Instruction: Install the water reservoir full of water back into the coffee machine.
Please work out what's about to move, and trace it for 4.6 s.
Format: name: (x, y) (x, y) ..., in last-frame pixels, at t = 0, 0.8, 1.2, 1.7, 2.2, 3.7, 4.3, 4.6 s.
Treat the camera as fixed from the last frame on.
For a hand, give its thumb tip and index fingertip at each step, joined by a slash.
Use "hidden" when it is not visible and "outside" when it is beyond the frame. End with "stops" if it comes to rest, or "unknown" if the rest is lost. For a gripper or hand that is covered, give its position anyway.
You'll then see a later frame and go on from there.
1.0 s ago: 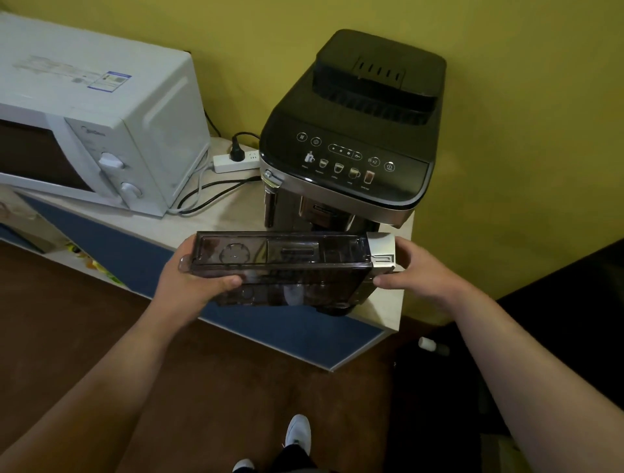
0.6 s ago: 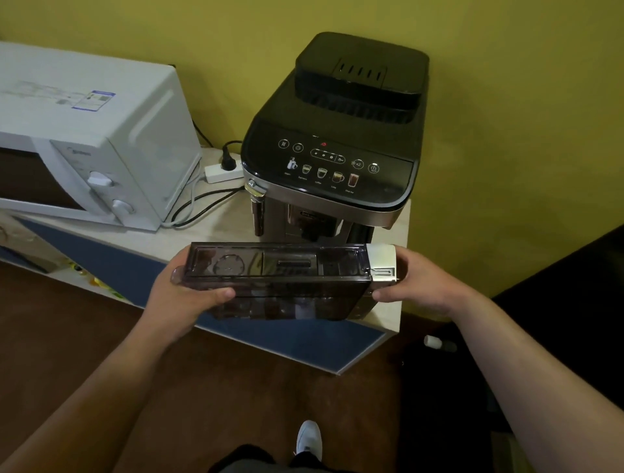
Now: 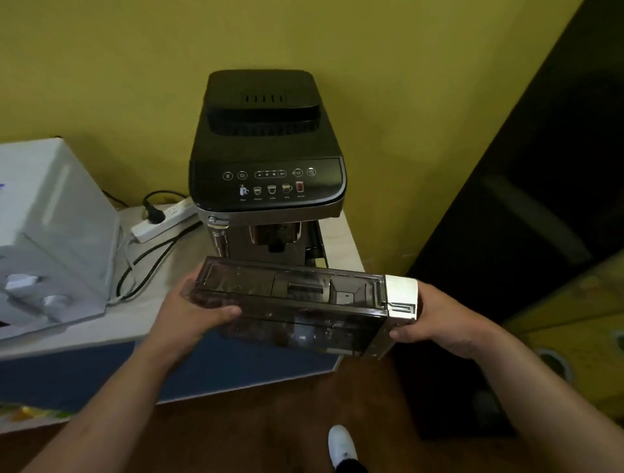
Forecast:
clear water reservoir with silver front: (304, 305) (376, 357) (361, 334) (350, 315) (348, 306) (340, 282) (332, 269) (329, 260)
left hand: (235, 316)/(231, 278) (373, 345)/(370, 283) (373, 318)/(366, 266) (363, 301)/(362, 254) (357, 284)/(357, 242) (333, 249)/(328, 229) (240, 229)/(205, 205) (232, 225)/(218, 201)
right hand: (392, 342)/(375, 291) (404, 439)/(433, 396) (372, 408)/(408, 375) (348, 382)/(388, 354) (342, 359)/(378, 339) (323, 318)/(355, 306) (316, 302)/(348, 294) (312, 284)/(340, 277)

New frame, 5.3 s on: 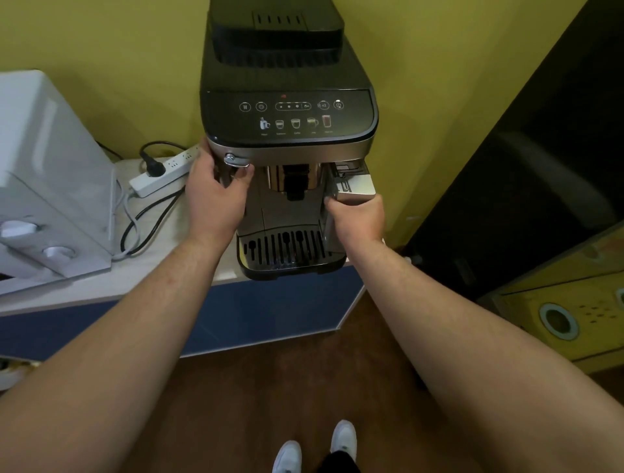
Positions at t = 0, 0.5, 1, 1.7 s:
right hand: (326, 193)/(352, 194) (344, 192)/(352, 175) (342, 182)/(349, 167) (338, 168)/(341, 160)

